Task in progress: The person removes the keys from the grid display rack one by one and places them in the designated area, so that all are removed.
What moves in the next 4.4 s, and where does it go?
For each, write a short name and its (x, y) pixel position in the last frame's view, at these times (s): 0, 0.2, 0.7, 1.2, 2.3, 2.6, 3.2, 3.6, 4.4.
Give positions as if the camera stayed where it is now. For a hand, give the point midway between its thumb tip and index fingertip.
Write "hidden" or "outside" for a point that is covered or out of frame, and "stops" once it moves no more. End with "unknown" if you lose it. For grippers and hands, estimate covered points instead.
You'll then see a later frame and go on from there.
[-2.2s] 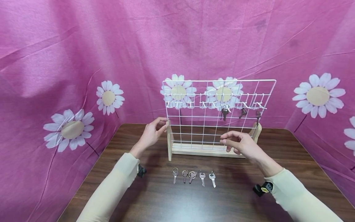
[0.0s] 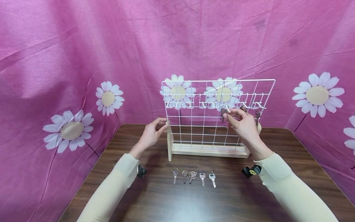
silver key: (224, 113) (223, 114) (223, 115) (226, 116) (224, 132) (222, 136) (222, 144) (223, 152) (221, 165)
right hand: (229, 113) (228, 114) (230, 115) (232, 116) (229, 130) (228, 134) (227, 143) (228, 151) (228, 166)

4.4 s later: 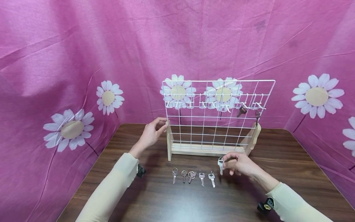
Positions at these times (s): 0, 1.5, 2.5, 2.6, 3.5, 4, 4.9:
silver key: (221, 165) (221, 179) stops
right hand: (227, 166) (227, 178) (229, 167) (229, 165) (231, 150) (232, 143) (234, 139)

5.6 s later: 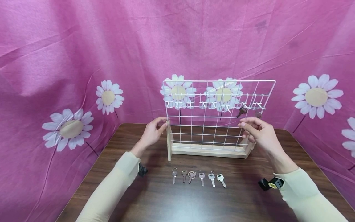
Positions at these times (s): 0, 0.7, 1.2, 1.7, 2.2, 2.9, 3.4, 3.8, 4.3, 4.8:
silver key: (242, 111) (241, 112) (240, 112) (239, 113) (241, 114) (244, 117) (245, 120) (240, 130) (235, 139) (231, 148)
right hand: (246, 124) (248, 115) (247, 113) (245, 111) (247, 113) (251, 115) (252, 118) (246, 127) (241, 137) (237, 146)

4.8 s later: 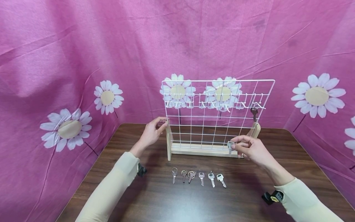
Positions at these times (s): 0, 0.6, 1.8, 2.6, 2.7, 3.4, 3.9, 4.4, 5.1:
silver key: (231, 147) (228, 157) (228, 175) (229, 179) stops
right hand: (236, 146) (234, 156) (234, 175) (234, 178) (234, 179) (235, 171) (237, 163) (242, 151) (250, 134)

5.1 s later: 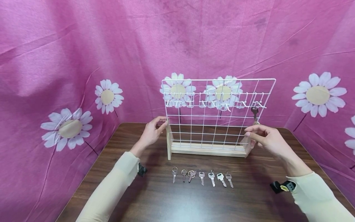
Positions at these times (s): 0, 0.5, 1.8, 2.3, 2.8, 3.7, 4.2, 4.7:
silver key: (255, 112) (255, 112) (254, 113) (255, 114) (255, 114) (262, 117) (254, 129) (245, 139)
right hand: (251, 134) (258, 123) (260, 111) (260, 112) (263, 112) (270, 115) (260, 127) (252, 137)

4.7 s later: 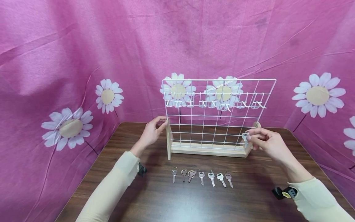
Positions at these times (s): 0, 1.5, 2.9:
silver key: (245, 139) (238, 164) (237, 178)
right hand: (252, 137) (245, 163) (243, 178)

